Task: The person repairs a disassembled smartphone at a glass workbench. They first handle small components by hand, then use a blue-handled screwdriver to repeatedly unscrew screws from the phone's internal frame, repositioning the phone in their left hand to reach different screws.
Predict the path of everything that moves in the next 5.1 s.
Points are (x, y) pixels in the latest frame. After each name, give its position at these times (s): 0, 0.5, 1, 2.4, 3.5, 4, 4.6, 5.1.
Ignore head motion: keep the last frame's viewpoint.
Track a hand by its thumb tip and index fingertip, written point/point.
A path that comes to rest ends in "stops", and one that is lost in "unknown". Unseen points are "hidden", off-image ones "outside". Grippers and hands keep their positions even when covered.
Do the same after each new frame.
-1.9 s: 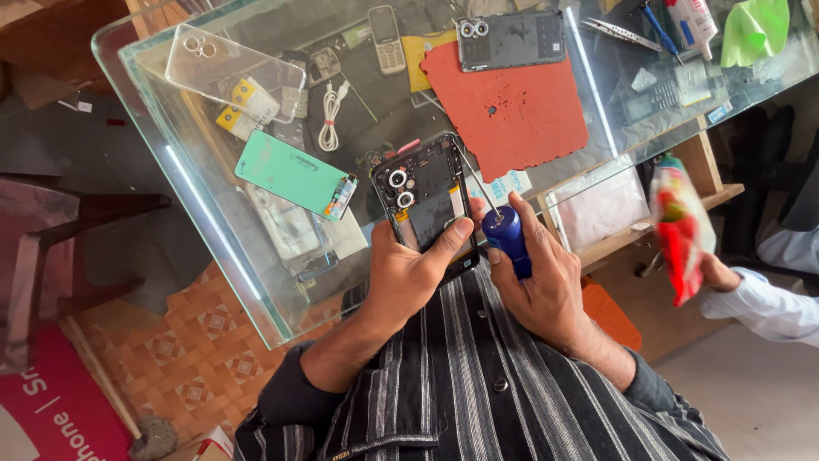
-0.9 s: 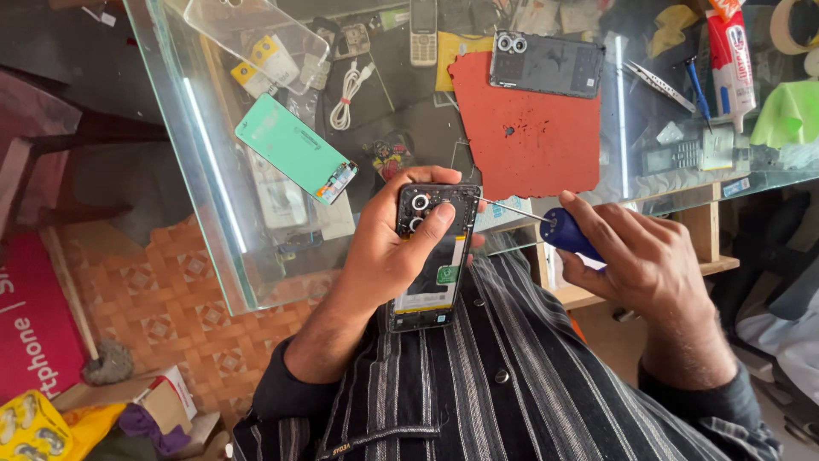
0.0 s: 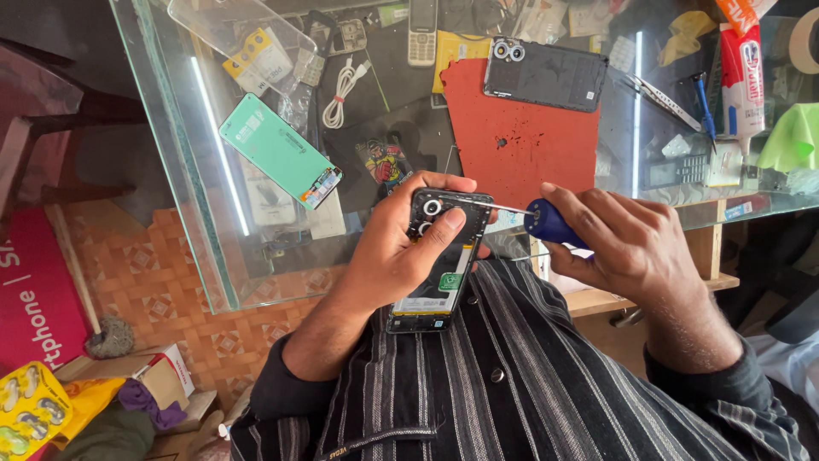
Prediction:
opened black smartphone with exposed battery: (439, 261) (436, 264) (438, 268) (435, 262) (428, 258) (437, 259) (429, 253) (420, 218)
blue-handled electric screwdriver: (550, 223) (538, 224) (538, 231) (536, 225) (547, 216) (558, 203) (548, 216) (516, 227)
left hand: (459, 212)/(470, 188) (461, 210)/(472, 194) (463, 222)/(471, 201) (459, 212)/(469, 193) (458, 211)/(465, 190) (468, 219)/(478, 197) (452, 211)/(453, 185) (430, 184)/(402, 152)
right hand: (548, 244)/(552, 182) (535, 245)/(537, 183) (534, 251)/(540, 192) (532, 242)/(538, 186) (545, 234)/(545, 174) (551, 221)/(564, 159) (543, 234)/(553, 179) (514, 241)/(526, 188)

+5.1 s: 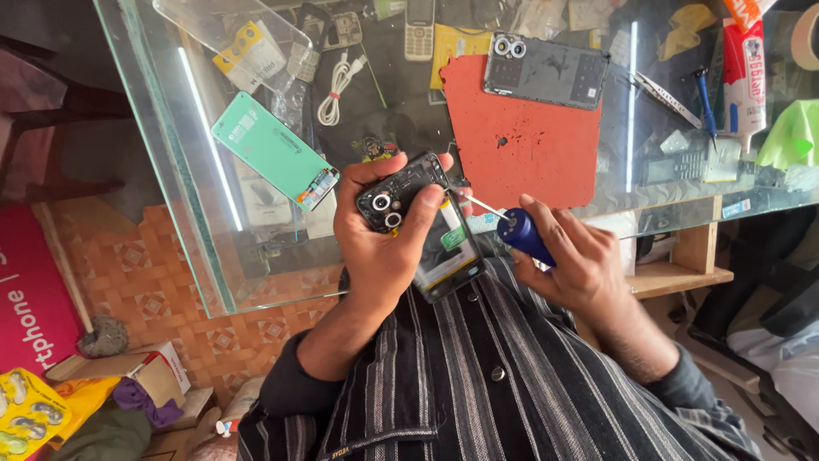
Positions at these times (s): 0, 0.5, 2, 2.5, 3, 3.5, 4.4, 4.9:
opened black smartphone with exposed battery: (425, 228) (422, 209) (448, 240) (490, 213) (432, 164) (353, 157) (351, 158) (366, 164)
blue-handled electric screwdriver: (521, 233) (505, 232) (566, 197) (604, 157) (540, 196) (517, 240) (508, 242) (508, 244)
left hand: (434, 192)/(406, 160) (447, 185)/(397, 159) (458, 193)/(429, 135) (434, 202)/(460, 194) (462, 167)/(413, 94) (397, 157)/(344, 96) (395, 161)/(342, 93) (413, 172)/(391, 117)
right hand: (519, 247)/(531, 194) (500, 246)/(522, 194) (533, 226)/(557, 156) (559, 182)/(577, 136) (500, 207)/(515, 189) (511, 262)/(526, 218) (503, 259)/(522, 218) (499, 261)/(521, 221)

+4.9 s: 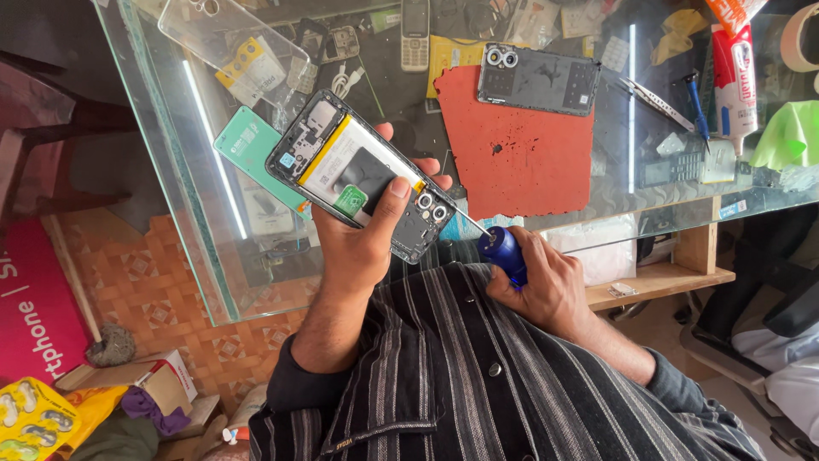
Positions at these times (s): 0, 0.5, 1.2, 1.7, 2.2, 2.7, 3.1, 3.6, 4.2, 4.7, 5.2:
opened black smartphone with exposed battery: (360, 177) (360, 183) (353, 180) (354, 181) (378, 186) (382, 189) (381, 189) (380, 191) (423, 168) (473, 159) (418, 157)
blue-handled electric screwdriver: (502, 250) (503, 254) (500, 257) (499, 258) (501, 253) (503, 251) (503, 251) (501, 254) (519, 245) (538, 242) (527, 247)
left hand: (404, 183)/(382, 131) (407, 190)/(384, 136) (398, 187)/(382, 135) (397, 190)/(384, 140) (420, 197)/(406, 144) (428, 196)/(411, 145) (427, 198)/(411, 145) (424, 203)/(412, 150) (466, 177)/(459, 127) (508, 165)/(507, 120) (458, 158)/(446, 114)
right hand: (493, 266)/(514, 227) (496, 272)/(517, 233) (492, 274)/(509, 234) (491, 274)/(506, 235) (494, 270)/(513, 230) (494, 270)/(517, 229) (494, 269)/(515, 230) (491, 271)/(512, 233) (512, 263)/(532, 225) (529, 264)/(555, 225) (519, 265)/(535, 224)

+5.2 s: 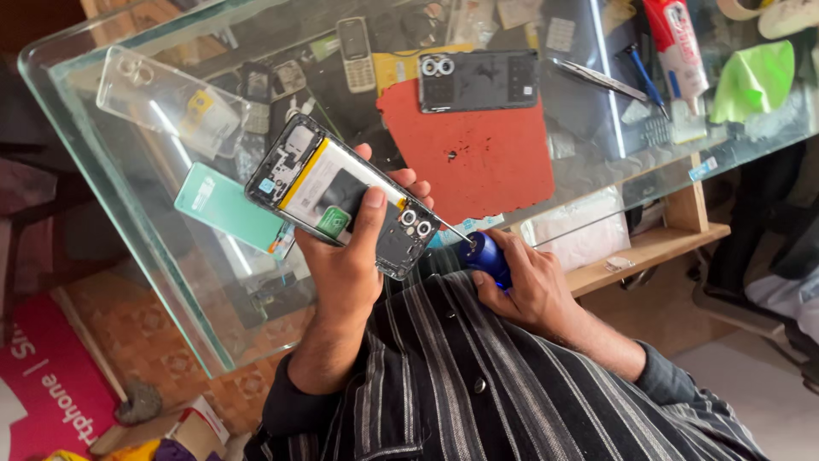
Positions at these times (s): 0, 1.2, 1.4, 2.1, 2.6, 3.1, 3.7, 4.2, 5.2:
opened black smartphone with exposed battery: (342, 197) (358, 211) (363, 211) (359, 216) (358, 217) (359, 219) (354, 206) (426, 192) (449, 170)
blue-handled electric screwdriver: (484, 255) (473, 258) (472, 256) (480, 253) (473, 257) (473, 259) (479, 246) (511, 205) (464, 213)
left hand: (380, 191)/(362, 149) (384, 212)/(375, 173) (390, 215)/(381, 176) (389, 218)/(379, 175) (384, 217)/(365, 174) (390, 220)/(375, 176) (376, 206)/(366, 168) (422, 174)/(417, 164) (457, 146)/(470, 167)
right hand: (479, 274)/(487, 231) (466, 276)/(479, 232) (465, 275)/(480, 234) (473, 270)/(483, 227) (467, 276)/(480, 235) (468, 279)/(481, 237) (473, 263)/(484, 223) (503, 216)/(517, 189) (562, 139)/(560, 123)

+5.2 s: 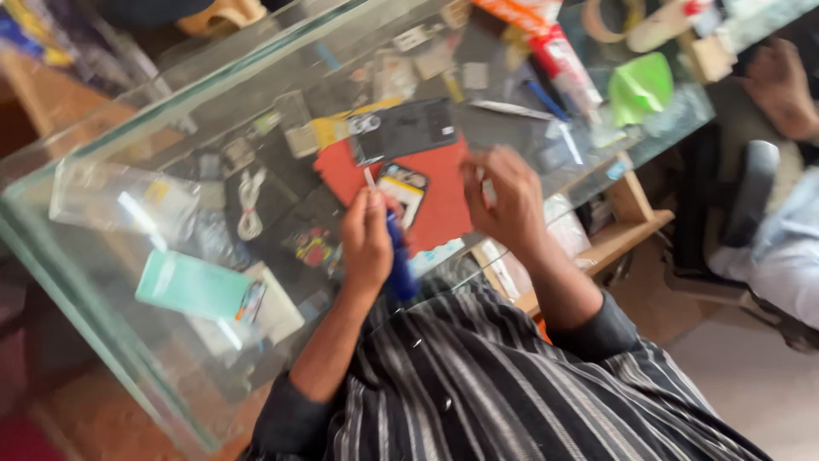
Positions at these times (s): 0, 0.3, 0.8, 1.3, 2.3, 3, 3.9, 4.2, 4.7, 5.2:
opened black smartphone with exposed battery: (398, 205) (398, 205) (398, 205) (398, 205) (398, 205) (398, 205) (398, 205) (398, 205) (386, 213) (309, 237)
blue-handled electric screwdriver: (395, 250) (400, 259) hidden hidden (361, 295) (335, 305) (390, 241) (453, 216) (447, 231) (432, 268)
metal tweezers: (514, 110) (495, 118) (416, 218) (404, 227) (420, 231) hidden (504, 110) stops
left hand: (376, 193)/(393, 208) (393, 201)/(408, 219) (389, 238)/(394, 245) (361, 264)/(364, 268) (374, 279)/(371, 295) (343, 256)/(352, 276) (384, 213)/(377, 181) (403, 221)/(350, 186) (395, 215)/(366, 199) (320, 230)/(306, 209)
right hand: (464, 171)/(458, 158) (513, 100)/(518, 87) (422, 226)/(416, 213) (394, 245)/(388, 237) (413, 236)/(413, 239) (501, 119)/(504, 125) (409, 262)/(405, 202) (441, 228)/(440, 200) (441, 235)/(437, 216) (430, 285)/(425, 241)

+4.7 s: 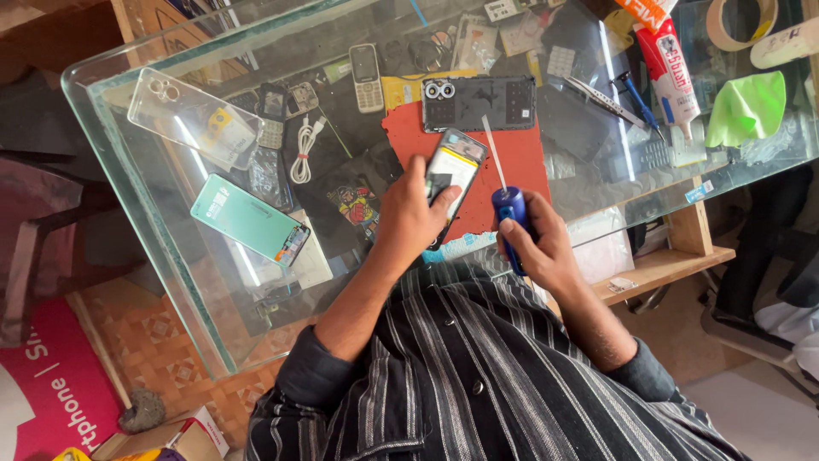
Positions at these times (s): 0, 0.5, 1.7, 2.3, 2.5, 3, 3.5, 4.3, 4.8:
opened black smartphone with exposed battery: (444, 187) (368, 194) (388, 210) (391, 216) (392, 216) (397, 218) (403, 222) (412, 227) (418, 231)
blue-handled electric screwdriver: (511, 218) (489, 252) (476, 257) (475, 258) (475, 258) (475, 256) (475, 254) (479, 246) (481, 242)
left hand: (458, 190)/(432, 168) (390, 189)/(380, 163) (410, 209)/(406, 186) (415, 216)/(409, 192) (415, 218)/(411, 195) (418, 222)/(414, 199) (424, 225)/(421, 203) (434, 231)/(435, 208) (438, 237)/(438, 209)
right hand: (504, 221)/(503, 201) (483, 269)/(488, 224) (470, 272)/(481, 227) (469, 273)/(480, 228) (468, 273)/(479, 228) (468, 272)/(479, 227) (469, 271)/(480, 226) (471, 263)/(483, 219) (474, 259)/(487, 215)

